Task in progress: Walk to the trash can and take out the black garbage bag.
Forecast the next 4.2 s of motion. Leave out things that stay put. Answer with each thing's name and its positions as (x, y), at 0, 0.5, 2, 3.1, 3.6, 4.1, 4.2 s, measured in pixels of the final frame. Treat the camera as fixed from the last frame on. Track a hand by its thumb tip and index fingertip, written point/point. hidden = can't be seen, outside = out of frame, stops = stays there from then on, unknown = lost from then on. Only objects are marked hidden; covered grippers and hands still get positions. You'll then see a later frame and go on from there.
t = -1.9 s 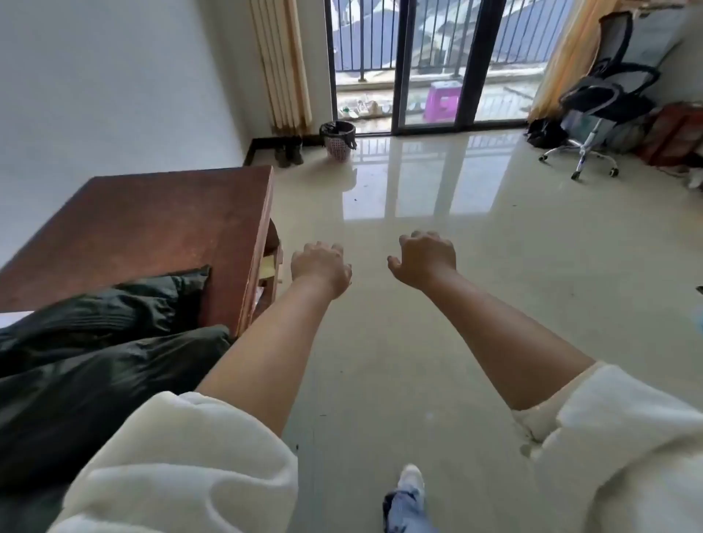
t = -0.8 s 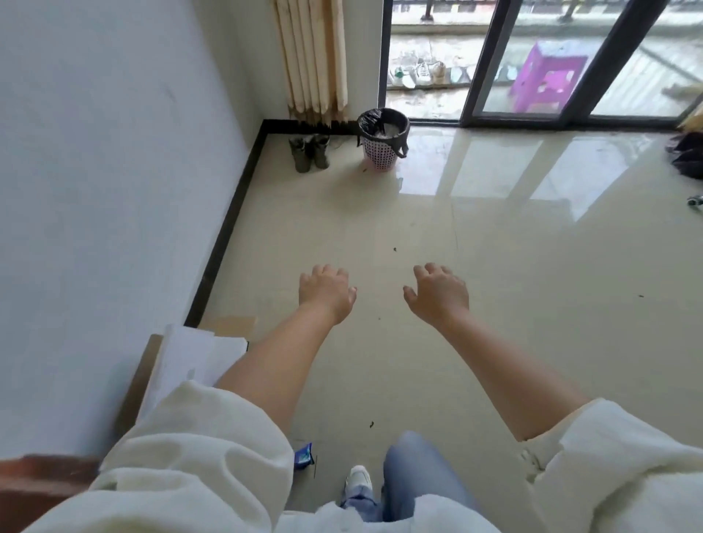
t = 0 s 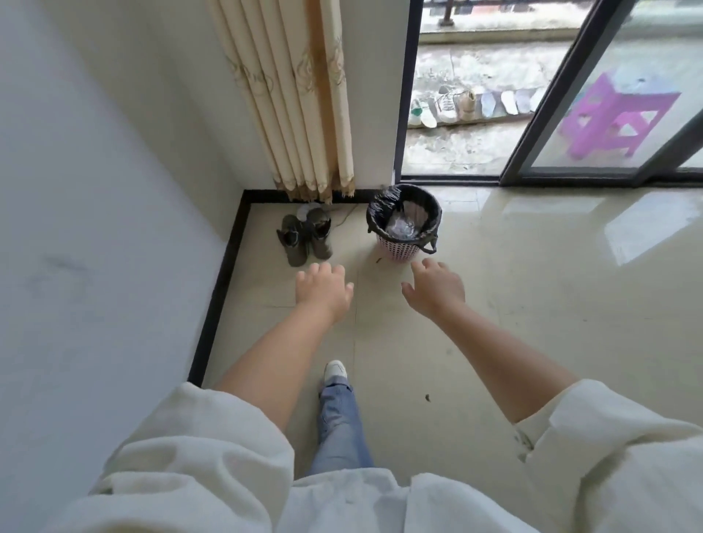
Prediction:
black garbage bag: (403, 215) (403, 215) (414, 218) (418, 219) stops
left hand: (348, 279)/(334, 273) (371, 156)/(364, 156) (399, 233)/(395, 233) (387, 202)/(391, 196) (405, 192)/(399, 196) (393, 175)/(399, 169) (401, 172)/(409, 162)
right hand: (405, 279)/(417, 269) (415, 177)/(425, 180) (408, 243)/(413, 242) (441, 237)/(448, 229) (454, 215)/(455, 217) (472, 226)/(475, 226) (472, 213)/(480, 209)

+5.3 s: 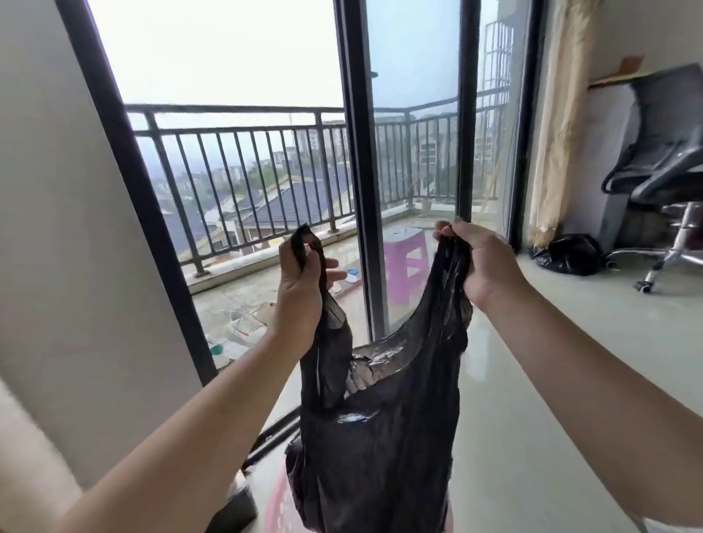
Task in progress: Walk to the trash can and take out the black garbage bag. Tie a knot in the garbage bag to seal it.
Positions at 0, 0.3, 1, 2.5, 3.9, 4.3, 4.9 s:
black garbage bag: (379, 423) (483, 378) outside outside outside outside outside
left hand: (312, 250)/(314, 237) (441, 157)/(459, 161) (556, 381)/(569, 385) (555, 425)/(566, 437) (627, 509)/(611, 514) (609, 474)/(613, 473) (629, 465)/(639, 492)
right hand: (447, 226)/(443, 227) (570, 179)/(587, 146) (682, 373)/(668, 392) (662, 474)/(647, 475) outside outside/(674, 511) outside/(702, 506)

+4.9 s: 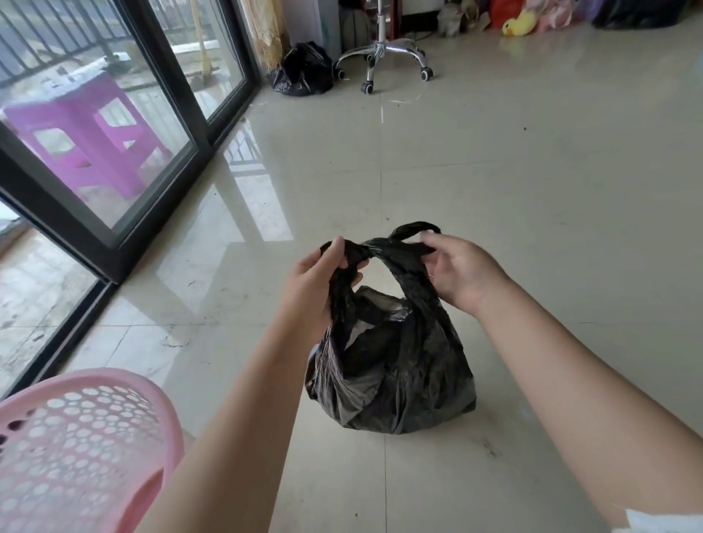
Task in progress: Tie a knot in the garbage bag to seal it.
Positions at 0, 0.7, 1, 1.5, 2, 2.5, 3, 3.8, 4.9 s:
black garbage bag: (390, 363) (390, 366) (397, 373) (402, 361) (392, 364) (373, 395) (380, 396) (390, 407) (384, 406)
left hand: (343, 240)/(351, 263) (265, 338)/(257, 341) (277, 333)/(269, 338) (358, 325)/(363, 325) (291, 294)/(307, 310) (379, 357)/(352, 323) (397, 338)/(367, 352) (388, 355)/(374, 347) (369, 371)/(362, 357)
right hand: (412, 237)/(407, 242) (495, 313)/(495, 324) (478, 355)/(477, 367) (451, 356)/(454, 362) (414, 328)/(444, 341) (432, 338)/(443, 353) (427, 296)/(417, 291) (438, 305)/(427, 308) (425, 339)/(402, 326)

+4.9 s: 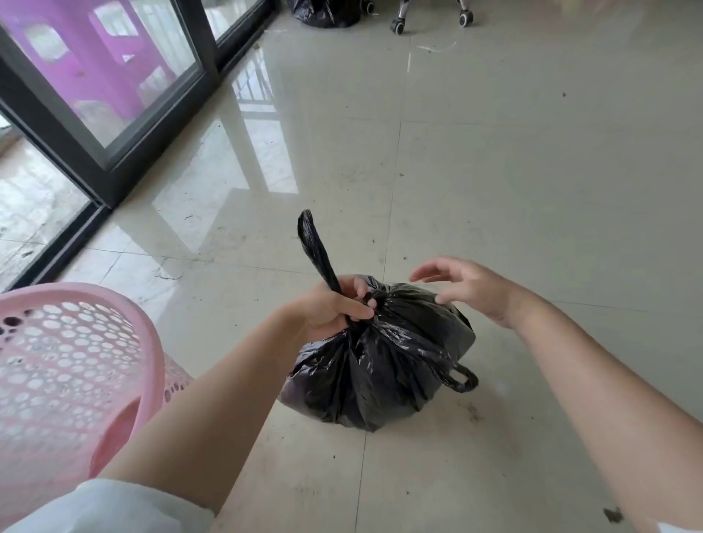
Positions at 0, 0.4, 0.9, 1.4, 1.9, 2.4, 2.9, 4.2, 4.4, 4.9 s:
black garbage bag: (377, 357) (389, 370) (395, 363) (397, 369) (391, 369) (396, 374) (397, 358) (410, 321) (480, 246) hidden
left hand: (365, 322)/(361, 306) (351, 289)/(357, 284) (351, 286)/(370, 279) (372, 305)/(381, 288) (358, 316)/(352, 315) (372, 309)/(380, 318) (312, 298)/(318, 311) (360, 210)/(367, 216) (399, 197)/(429, 176) unknown
right hand: (430, 297)/(407, 279) (398, 323)/(390, 333) (403, 317)/(391, 319) (407, 329)/(415, 337) (396, 296)/(366, 281) (421, 318)/(397, 325) (440, 319)/(437, 325) (470, 249)/(447, 249) (567, 160)/(521, 166) unknown

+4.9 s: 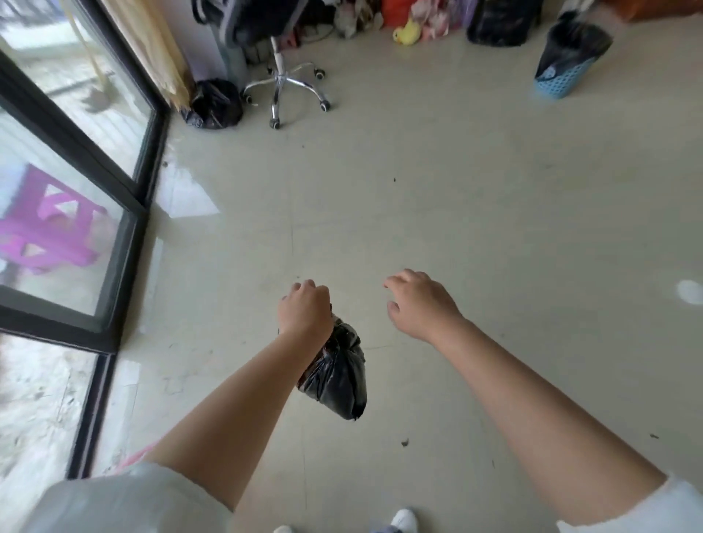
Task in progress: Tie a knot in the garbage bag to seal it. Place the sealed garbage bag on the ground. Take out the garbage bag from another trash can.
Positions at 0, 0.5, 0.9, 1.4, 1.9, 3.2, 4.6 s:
black garbage bag: (335, 370) (422, 256) (467, 174) (517, 81) (525, 35) (496, 80) (496, 80)
left hand: (315, 303)/(319, 298) (434, 130)/(436, 136) (516, 37)/(513, 47) outside outside (565, 14)/(560, 19) (579, 55)/(574, 59)
right hand: (392, 296)/(387, 283) (523, 111)/(519, 113) (591, 31)/(590, 37) outside outside (596, 3)/(592, 10) (590, 58)/(590, 59)

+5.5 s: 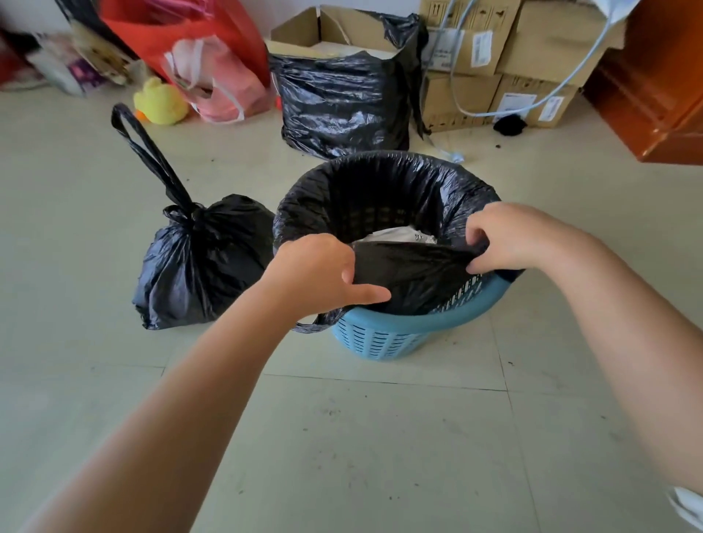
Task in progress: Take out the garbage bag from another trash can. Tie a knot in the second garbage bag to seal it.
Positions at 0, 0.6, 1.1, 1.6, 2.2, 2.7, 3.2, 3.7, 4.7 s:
black garbage bag: (390, 231) (390, 227) (392, 231) (391, 230) (387, 237) (387, 204) outside outside outside
left hand: (387, 290)/(341, 284) (329, 246)/(334, 252) (262, 212)/(276, 195) (352, 236)/(353, 230) (248, 118)/(247, 119) outside unknown
right hand: (461, 267)/(467, 248) (481, 228)/(482, 234) (559, 200)/(538, 189) (459, 234)/(455, 227) (474, 110)/(491, 127) outside unknown

